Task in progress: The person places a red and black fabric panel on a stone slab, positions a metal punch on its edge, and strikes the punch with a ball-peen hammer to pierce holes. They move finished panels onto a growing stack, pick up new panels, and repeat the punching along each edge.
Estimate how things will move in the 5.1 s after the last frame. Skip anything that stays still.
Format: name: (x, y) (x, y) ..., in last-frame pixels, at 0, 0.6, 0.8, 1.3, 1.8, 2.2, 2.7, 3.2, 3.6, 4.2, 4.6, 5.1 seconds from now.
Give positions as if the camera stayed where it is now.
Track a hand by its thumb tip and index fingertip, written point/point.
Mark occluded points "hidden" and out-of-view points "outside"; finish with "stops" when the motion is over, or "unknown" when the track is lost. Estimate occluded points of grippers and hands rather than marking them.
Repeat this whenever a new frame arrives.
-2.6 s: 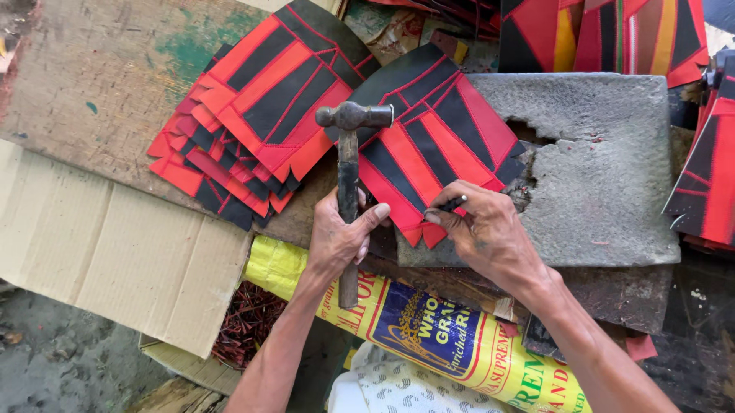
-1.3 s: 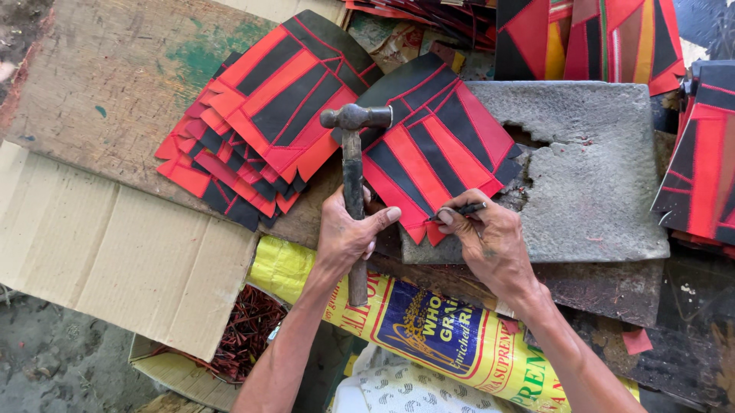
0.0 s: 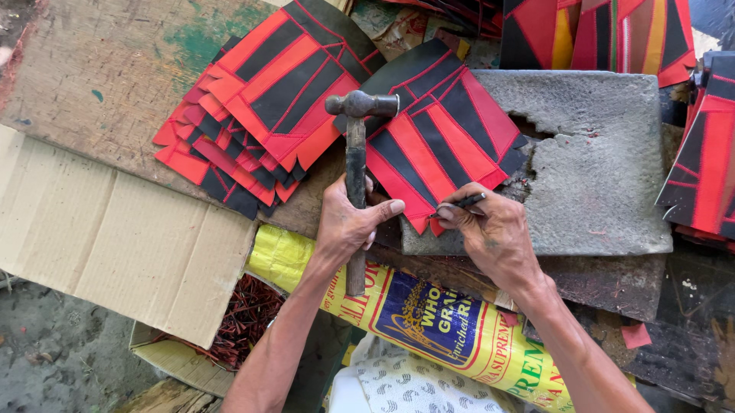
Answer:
thin dark metal punch: (459, 204) (462, 210) (463, 229) (461, 244) (458, 232) (452, 225) (450, 216) (453, 214) (445, 185) (452, 183) (452, 187) (453, 191)
left hand: (401, 202)/(367, 192) (401, 202)/(368, 193) (402, 203)/(368, 194) (401, 205)/(369, 196) (401, 206)/(370, 197) (398, 202)/(366, 196) (395, 196)/(366, 189) stops
right hand: (448, 208)/(449, 205) (444, 215)/(449, 208) (449, 229)/(454, 218) (450, 239)/(455, 231) (446, 233)/(452, 223) (442, 226)/(447, 218) (437, 219)/(443, 213) (437, 216)/(443, 211) (432, 196)/(440, 195) (444, 185)/(445, 190) (441, 193)/(442, 193) (437, 197)/(443, 197)

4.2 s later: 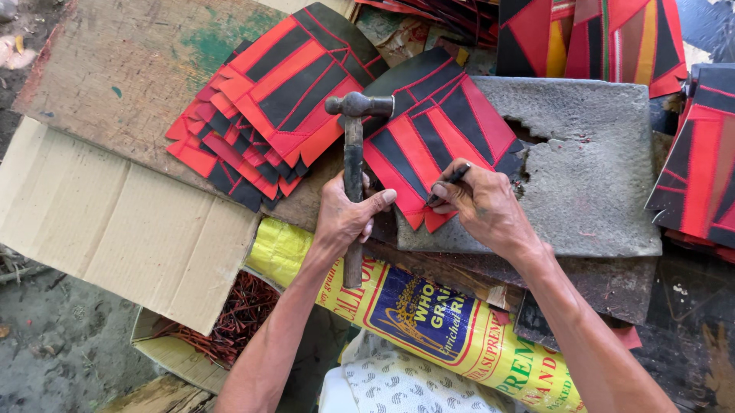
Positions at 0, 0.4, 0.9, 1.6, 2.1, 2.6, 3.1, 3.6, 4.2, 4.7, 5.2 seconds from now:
ball-peen hammer: (354, 158) (354, 159) (353, 159) (354, 159) (354, 159) (355, 160) (353, 160) (353, 160) (352, 156) (346, 189) (371, 213)
thin dark metal punch: (448, 184) (448, 187) (448, 191) (449, 191) (449, 192) (465, 198) (460, 201) (462, 202) (456, 207) (447, 203) (440, 206)
left hand: (391, 191)/(365, 188) (392, 192)/(366, 188) (392, 192)/(366, 189) (392, 193)/(366, 189) (392, 192)/(366, 189) (392, 192)/(366, 189) (393, 192)/(366, 189) (393, 191)/(365, 188) (361, 169)/(364, 188) (358, 202)/(347, 196) (386, 233)/(373, 215)
right hand: (440, 184)/(441, 190) (437, 192)/(439, 193) (433, 196)/(439, 196) (432, 198)/(438, 197) (435, 198)/(439, 197) (454, 200)/(455, 203) (446, 206)/(449, 204) (448, 203)/(453, 203) (443, 206)/(444, 209) (437, 207)/(439, 208) (428, 212)/(431, 207)

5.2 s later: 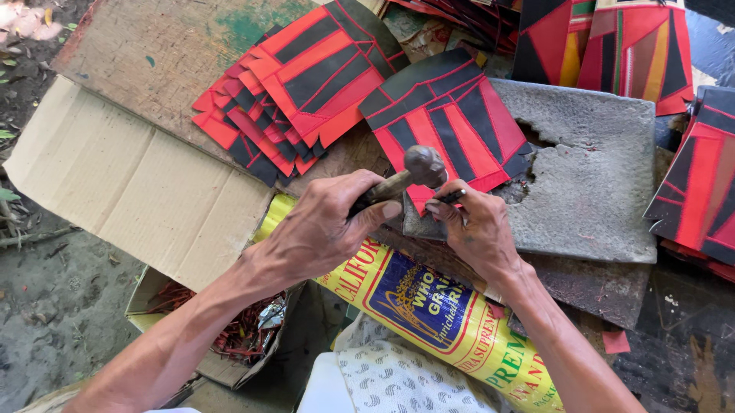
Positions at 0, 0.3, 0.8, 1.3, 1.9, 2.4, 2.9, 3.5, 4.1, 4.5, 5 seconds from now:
ball-peen hammer: (384, 190) (418, 165) (408, 184) (401, 181) (420, 175) (460, 124) (408, 171) (417, 169) (430, 175) (420, 175) (425, 172)
thin dark metal punch: (447, 198) (438, 198) (442, 201) (457, 190) (447, 202) (445, 195) (461, 187) (454, 193) (459, 190) (463, 187) (458, 192)
left hand: (397, 210)/(385, 194) (430, 194)/(413, 177) (406, 203)/(384, 192) (405, 200)/(388, 184) (417, 198)/(392, 186) (463, 170)/(448, 150) (410, 190)/(383, 184) (416, 191)/(389, 180) (422, 198)/(403, 190) (414, 197)/(389, 186) (418, 194)/(395, 183)
right hand: (435, 203)/(439, 198) (430, 203)/(431, 196) (446, 194)/(443, 185) (447, 192)/(448, 188) (443, 195)/(440, 190) (437, 199)/(436, 191) (451, 186)/(448, 180) (447, 190)/(446, 183) (447, 191)/(446, 183) (451, 182)/(447, 170) (450, 184)/(449, 179)

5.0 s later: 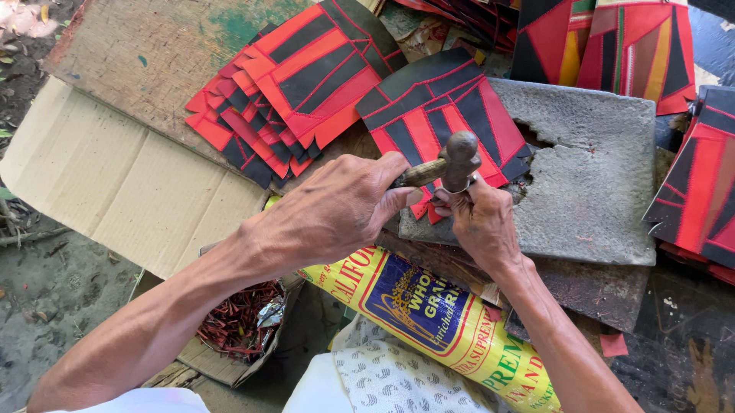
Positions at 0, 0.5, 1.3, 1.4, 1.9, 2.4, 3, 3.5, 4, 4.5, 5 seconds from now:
ball-peen hammer: (419, 176) (435, 183) (386, 189) (385, 181) (399, 177) (472, 121) (427, 182) (461, 164) (433, 188) (440, 176) (442, 183)
left hand: (412, 198)/(389, 187) (441, 195)/(415, 183) (389, 203)/(367, 202) (389, 198)/(365, 195) (400, 196)/(381, 190) (455, 177)/(435, 162) (421, 203)/(396, 193) (452, 199)/(431, 175) (425, 209)/(400, 199) (437, 201)/(410, 187) (433, 205)/(405, 197)
right hand: (447, 186)/(446, 181) (444, 195)/(443, 194) (455, 200)/(456, 202) (455, 200)/(455, 203) (455, 202)/(456, 202) (445, 210)/(445, 202) (451, 200)/(453, 193) (446, 206)/(449, 201) (460, 201)/(455, 185) (448, 201)/(450, 195) (451, 201)/(451, 192)

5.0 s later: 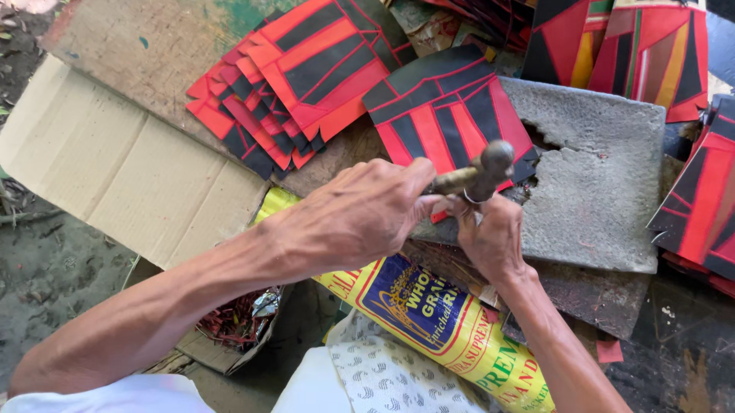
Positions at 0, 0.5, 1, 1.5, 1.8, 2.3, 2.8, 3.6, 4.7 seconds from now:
ball-peen hammer: (448, 182) (437, 174) (493, 114) (380, 168) (375, 149) (371, 154) (370, 115) (415, 52) (377, 124)
thin dark metal punch: hidden hidden hidden (485, 197) (488, 219) (552, 220) (538, 212) (494, 208) (452, 199)
red and black patchwork panel: (448, 125) (448, 125) (448, 125) (448, 125) (457, 129) (455, 146) (435, 142) (436, 132) (438, 123)
left hand: (438, 205)/(409, 195) (429, 198)/(400, 188) (489, 166)/(479, 135) (398, 179)/(378, 179) (401, 161)/(379, 160) (399, 168)/(383, 151) (376, 141)/(369, 116) (392, 81)/(404, 51) (393, 142)/(366, 139)
right hand: (454, 200)/(454, 191) (457, 193)/(458, 185) (453, 199)/(453, 192) (475, 190)/(469, 196) (481, 208)/(469, 209) (558, 211)/(540, 222) (538, 198)/(524, 189) (490, 206)/(484, 205) (445, 199)/(444, 199)

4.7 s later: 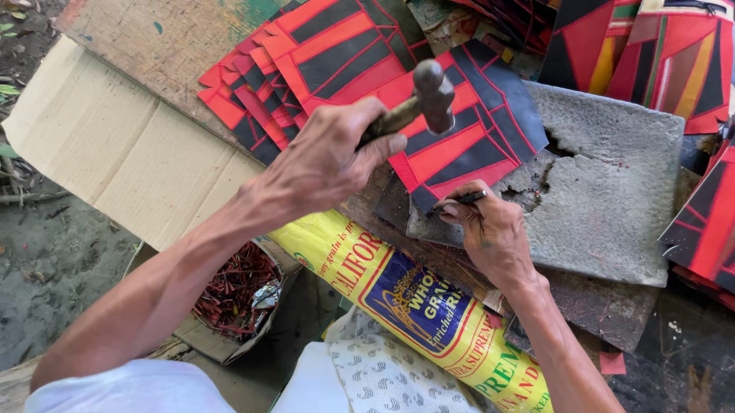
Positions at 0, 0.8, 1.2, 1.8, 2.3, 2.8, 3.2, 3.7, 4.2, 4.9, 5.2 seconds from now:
ball-peen hammer: (390, 122) (413, 176) (479, 126) (420, 183) (419, 177) (436, 164) (437, 187) (423, 178) (497, 140) (422, 176) (424, 175)
thin dark metal punch: (461, 201) (457, 199) (450, 201) (471, 191) (467, 193) (453, 201) (461, 197) (471, 191) stops
left hand: (405, 141)/(378, 136) (415, 202)/(394, 186) (461, 194)/(446, 160) (416, 208)/(388, 195) (414, 202)/(390, 190) (437, 196)/(413, 174) (432, 206)/(411, 190) (415, 205)/(392, 190) (481, 191)/(466, 159) (416, 201)/(390, 187) (418, 201)/(393, 186)
right hand: (453, 201)/(453, 200) (449, 201)/(448, 196) (440, 204)/(442, 198) (464, 192)/(452, 176) (451, 196)/(452, 191) (440, 204)/(442, 196) (444, 204)/(445, 193) (453, 192)/(451, 188) (445, 200)/(450, 199) (461, 187)/(455, 181) (458, 188)/(453, 182)

